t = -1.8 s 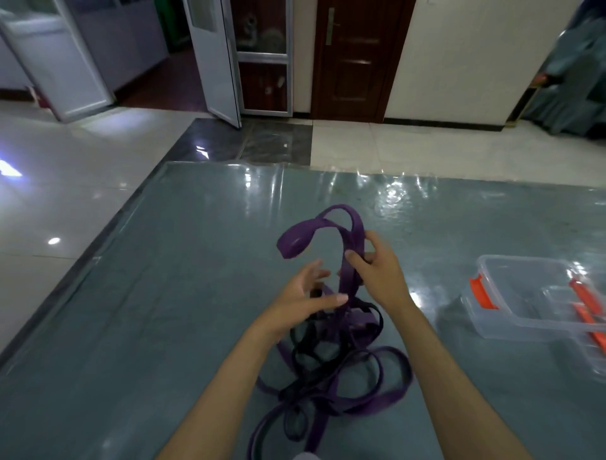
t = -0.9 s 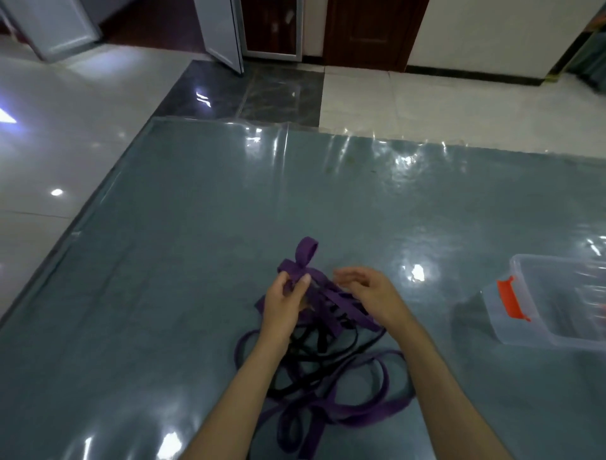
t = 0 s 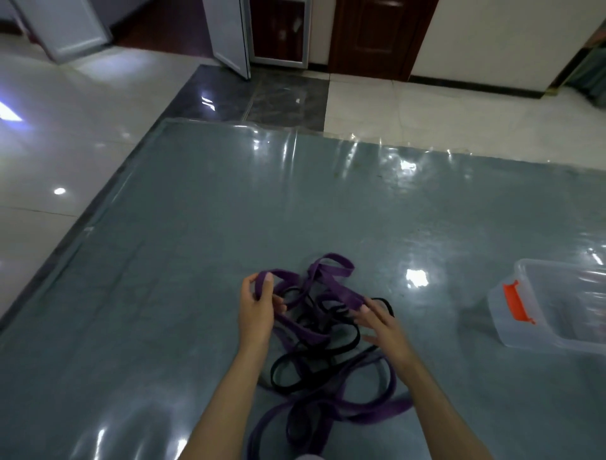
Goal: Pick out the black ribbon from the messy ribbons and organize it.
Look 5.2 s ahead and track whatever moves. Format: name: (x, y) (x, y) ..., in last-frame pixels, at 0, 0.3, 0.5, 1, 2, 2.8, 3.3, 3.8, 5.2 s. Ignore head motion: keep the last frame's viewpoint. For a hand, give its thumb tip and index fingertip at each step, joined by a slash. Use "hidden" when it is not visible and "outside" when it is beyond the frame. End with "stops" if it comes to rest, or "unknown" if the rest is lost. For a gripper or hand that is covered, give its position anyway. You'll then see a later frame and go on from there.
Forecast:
black ribbon: (317, 353) (317, 353) (317, 353) (335, 343) (349, 340) (313, 276) (347, 258) (354, 270) (327, 266)
purple ribbon: (312, 294) (308, 311) (304, 316) (310, 316) (324, 371) (297, 352) stops
left hand: (268, 275)/(267, 280) (246, 331)/(241, 331) (254, 374)/(236, 353) (313, 363)/(313, 336) (361, 294)/(367, 287) (338, 257)/(342, 224) (296, 248)/(277, 201) (335, 328)/(331, 326) (254, 259)/(244, 271)
right hand: (363, 309)/(359, 299) (350, 353)/(376, 320) (348, 386)/(368, 340) (356, 405)/(354, 385) (351, 345)/(364, 313) (306, 311)/(327, 256) (351, 266)/(346, 278) (377, 250)/(386, 226) (391, 274)/(378, 281)

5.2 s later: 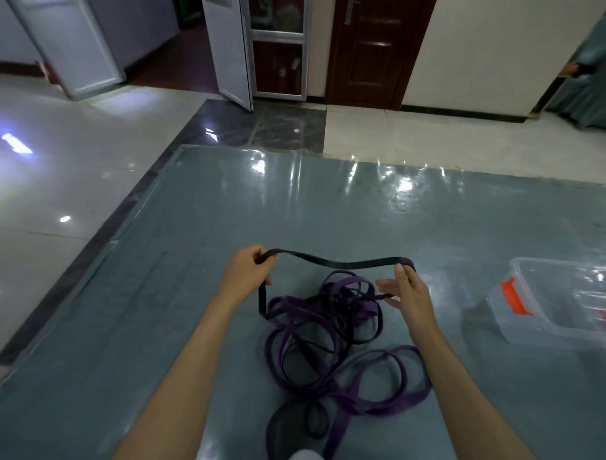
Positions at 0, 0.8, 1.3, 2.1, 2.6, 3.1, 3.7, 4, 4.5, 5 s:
black ribbon: (339, 266) (342, 293) (357, 292) (372, 267) (375, 238) (375, 241) (385, 268) (383, 257) (390, 277) (381, 308)
purple ribbon: (312, 327) (312, 327) (312, 327) (312, 327) (312, 327) (312, 327) (343, 315) (338, 315) (313, 282) (301, 271)
left hand: (275, 257)/(267, 268) (301, 284)/(303, 282) (327, 279)/(319, 285) (363, 276)/(343, 229) (339, 220)/(337, 244) (373, 205)/(385, 207) (347, 289)/(334, 285) (346, 282)/(343, 282) (318, 249)/(318, 239) (299, 215)/(300, 207)
right hand: (397, 267)/(386, 275) (348, 328)/(360, 302) (372, 281)/(381, 266) (362, 239)/(365, 213) (406, 212)/(417, 177) (333, 264)/(334, 262) (385, 239)/(381, 250) (384, 238)/(381, 245) (393, 264)/(390, 265) (379, 282)/(378, 294)

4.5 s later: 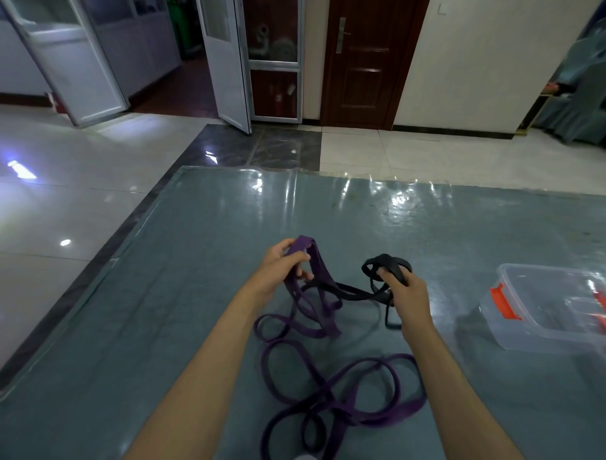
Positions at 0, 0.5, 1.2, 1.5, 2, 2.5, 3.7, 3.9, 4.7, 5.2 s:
black ribbon: (379, 283) (370, 311) (372, 296) (390, 299) (412, 288) (474, 313) outside outside outside outside
purple ribbon: (305, 289) (292, 276) (267, 334) stops
left hand: (309, 258)/(309, 248) (289, 225)/(290, 217) (302, 307)/(294, 271) (385, 312)/(398, 273) (426, 300)/(420, 260) (536, 355)/(525, 306) outside outside outside outside
right hand: (381, 270)/(378, 272) (369, 289)/(368, 300) (380, 290)/(383, 305) (396, 287)/(402, 306) (455, 262)/(454, 280) (577, 288)/(545, 269) outside outside outside outside

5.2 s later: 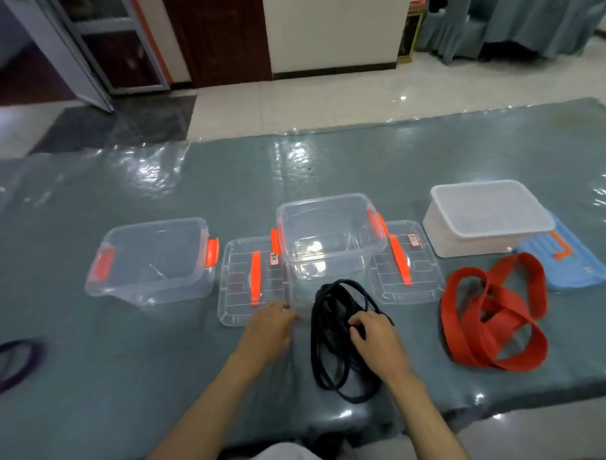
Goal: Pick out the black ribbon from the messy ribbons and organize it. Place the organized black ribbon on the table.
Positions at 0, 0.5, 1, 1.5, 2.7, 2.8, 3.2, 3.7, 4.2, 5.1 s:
black ribbon: (341, 337) (358, 329) stops
purple ribbon: (19, 362) (19, 362) (19, 362) (19, 362) outside outside outside outside outside outside
left hand: (282, 335)/(296, 324) (110, 392)/(115, 380) outside outside outside outside outside outside outside outside
right hand: (353, 330)/(349, 325) (201, 353)/(199, 350) (30, 398)/(31, 394) outside outside outside outside outside outside outside

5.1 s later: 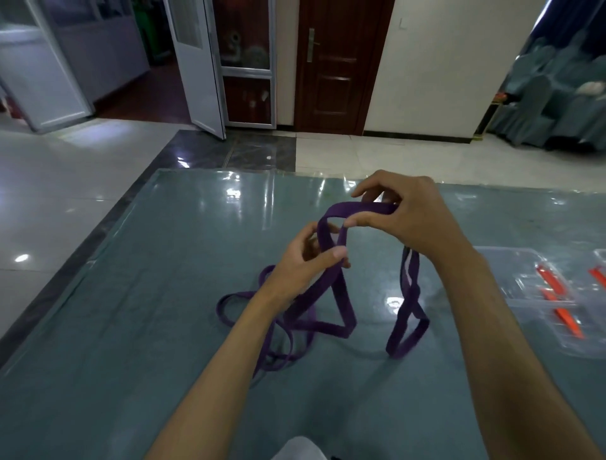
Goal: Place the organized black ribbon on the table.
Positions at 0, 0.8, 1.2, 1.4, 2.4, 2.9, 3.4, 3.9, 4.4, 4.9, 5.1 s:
purple ribbon: (355, 247) (351, 247) (386, 273) (430, 286) (540, 357) (554, 385) (488, 366) (501, 370) (520, 375) stops
left hand: (341, 245)/(337, 233) (302, 273)/(304, 269) (385, 267)/(400, 271) (457, 319)/(439, 293) outside outside (518, 397)/(499, 367) (458, 384)/(450, 364) (331, 370)/(326, 352) (287, 354)/(264, 302) (277, 361)/(272, 300)
right hand: (348, 220)/(353, 195) (385, 242)/(385, 234) (448, 211)/(447, 208) (501, 233)/(503, 232) (598, 373)/(588, 327) outside (554, 384)/(551, 365) (531, 375)/(528, 359) (405, 377)/(400, 373) (347, 387)/(345, 378) (346, 379)/(344, 371)

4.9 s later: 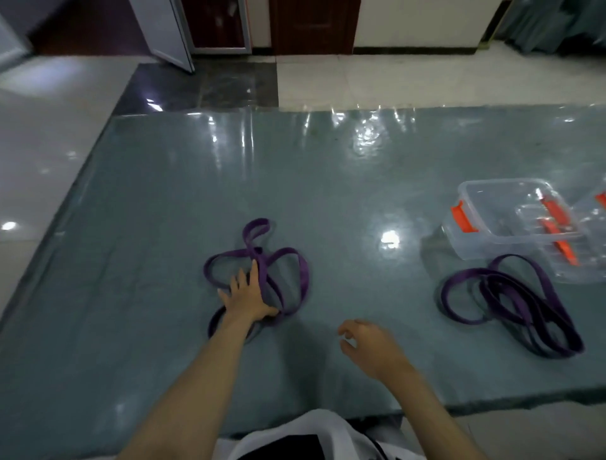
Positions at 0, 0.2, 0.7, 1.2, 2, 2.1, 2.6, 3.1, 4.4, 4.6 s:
purple ribbon: (259, 273) (259, 272) (260, 274) (258, 307) (309, 318) (326, 307) (490, 317) (552, 290) (521, 306) (521, 306)
left hand: (280, 310)/(252, 260) (271, 318)/(261, 257) (249, 307)/(267, 276) (242, 318)/(233, 306) (283, 316)/(290, 308) (307, 300)/(309, 297) (467, 293)/(468, 294) (549, 284)/(528, 267) outside outside
right hand: (342, 339)/(340, 329) (341, 331)/(339, 323) (288, 300)/(277, 254) (299, 329)/(283, 302) (335, 330)/(339, 323) (352, 323)/(352, 308) (512, 322)/(520, 315) (585, 298)/(586, 285) outside outside

